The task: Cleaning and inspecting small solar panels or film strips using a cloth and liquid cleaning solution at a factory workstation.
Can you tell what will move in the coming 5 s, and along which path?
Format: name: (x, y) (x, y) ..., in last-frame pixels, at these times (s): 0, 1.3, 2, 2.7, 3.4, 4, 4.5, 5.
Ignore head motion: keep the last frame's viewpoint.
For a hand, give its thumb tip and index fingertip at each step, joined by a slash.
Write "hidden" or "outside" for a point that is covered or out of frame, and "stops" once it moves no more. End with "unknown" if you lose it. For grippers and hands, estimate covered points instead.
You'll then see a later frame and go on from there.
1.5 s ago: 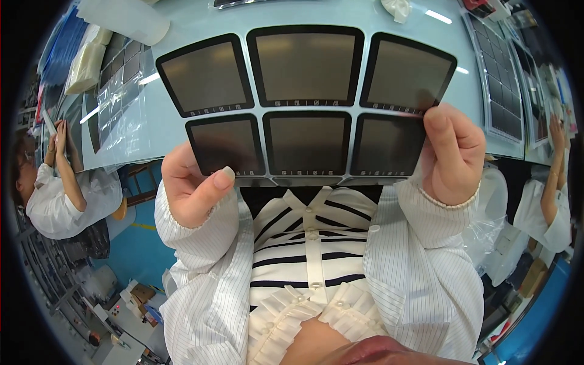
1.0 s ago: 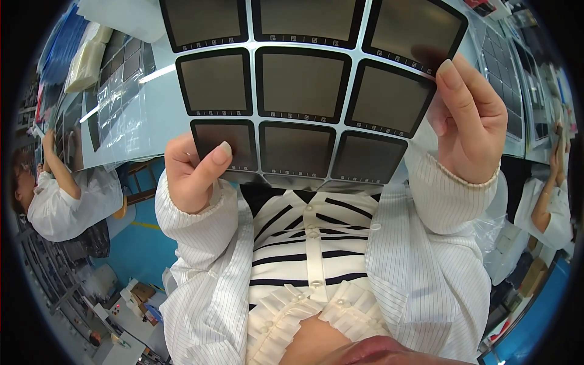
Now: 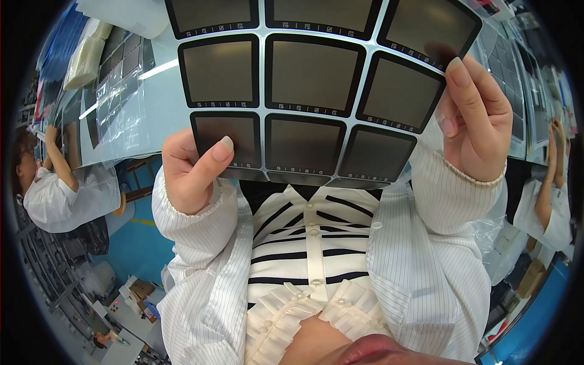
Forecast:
clear sheet with a grid of dark panels: (304, 144) (353, 157) (341, 160) (344, 178) (334, 161) (317, 173) (323, 135) (319, 152)
small dark rectangular panel: (314, 75) (374, 91) (360, 91) (359, 121) (351, 108) (341, 121) (336, 88) (317, 100)
left hand: (222, 143)/(226, 157) (276, 174)/(294, 163) (265, 173)/(284, 160) (295, 203)/(306, 161) (289, 165)/(292, 108) (278, 120)/(277, 98) (272, 96)/(257, 68) (315, 122)/(280, 121)
right hand: (461, 85)/(452, 47) (489, 99)/(483, 71) (496, 95)/(479, 60) (473, 107)/(461, 81) (377, 118)/(373, 101) (364, 108)/(346, 95) (373, 90)/(364, 71) (370, 80)/(353, 73)

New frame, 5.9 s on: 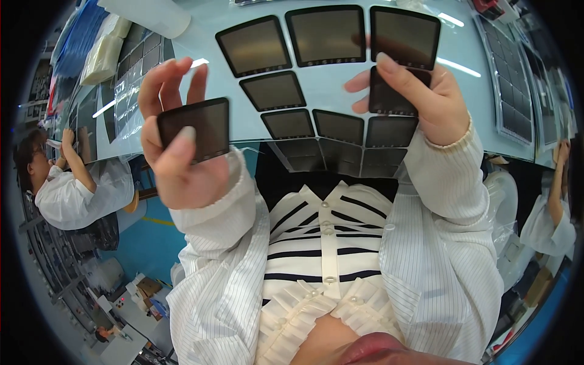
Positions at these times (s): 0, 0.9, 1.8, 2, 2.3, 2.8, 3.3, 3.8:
clear sheet with a grid of dark panels: (338, 127) (390, 135) (386, 75) (379, 72) (364, 67) (342, 64) (326, 49) outside
small dark rectangular panel: (194, 130) (272, 145) (251, 145) (242, 148) (235, 155) (223, 167) (216, 162) (210, 150)
left hand: (174, 146)/(186, 109) (306, 137)/(291, 146) (279, 133)/(274, 144) (271, 133)/(268, 151) (255, 128)/(253, 151) (236, 128)/(245, 144) (211, 123)/(230, 130) (211, 117)/(225, 117)
right hand: (390, 58)/(367, 57) (475, 67)/(439, 62) (496, 28)/(476, 8) (495, 26)/(474, 10) (489, 18)/outside (475, 7)/outside outside unknown

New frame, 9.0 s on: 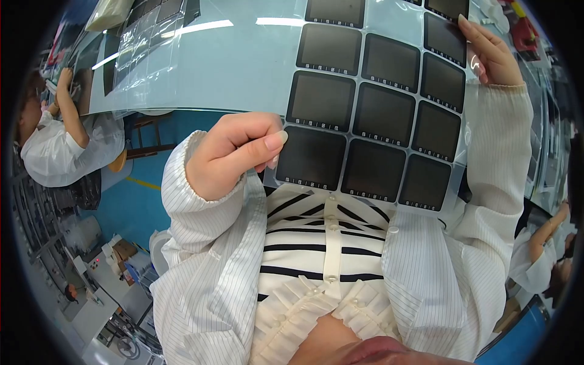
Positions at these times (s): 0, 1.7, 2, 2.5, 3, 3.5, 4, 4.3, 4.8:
clear sheet with a grid of dark panels: (391, 62) (374, 90) (372, 94) (379, 96) (374, 65) stops
clear film with a few dark panels: (149, 40) (149, 40) (149, 40) (149, 40) (159, 38) (85, 35) (206, 111) (230, 140) (198, 27)
small dark rectangular panel: (170, 3) (170, 3) (170, 3) (170, 3) (170, 3) (256, 11) (301, 18) (312, 70) (329, 50)
left hand: (279, 138)/(264, 162) (157, 109)/(169, 102) (149, 117)/(156, 109) (95, 100)/(90, 104) (131, 50)/(124, 58) (68, 87)/(83, 107) (146, 129)/(164, 128) (161, 84)/(152, 100) (132, 33)/(160, 25)
right hand: (470, 25)/(452, 21) (433, 55)/(442, 30) (435, 60)/(443, 33) (447, 62)/(462, 29) (464, 49)/(472, 22) (344, 5)/outside (317, 51)/outside (363, 145)/(332, 11) (374, 104)/outside

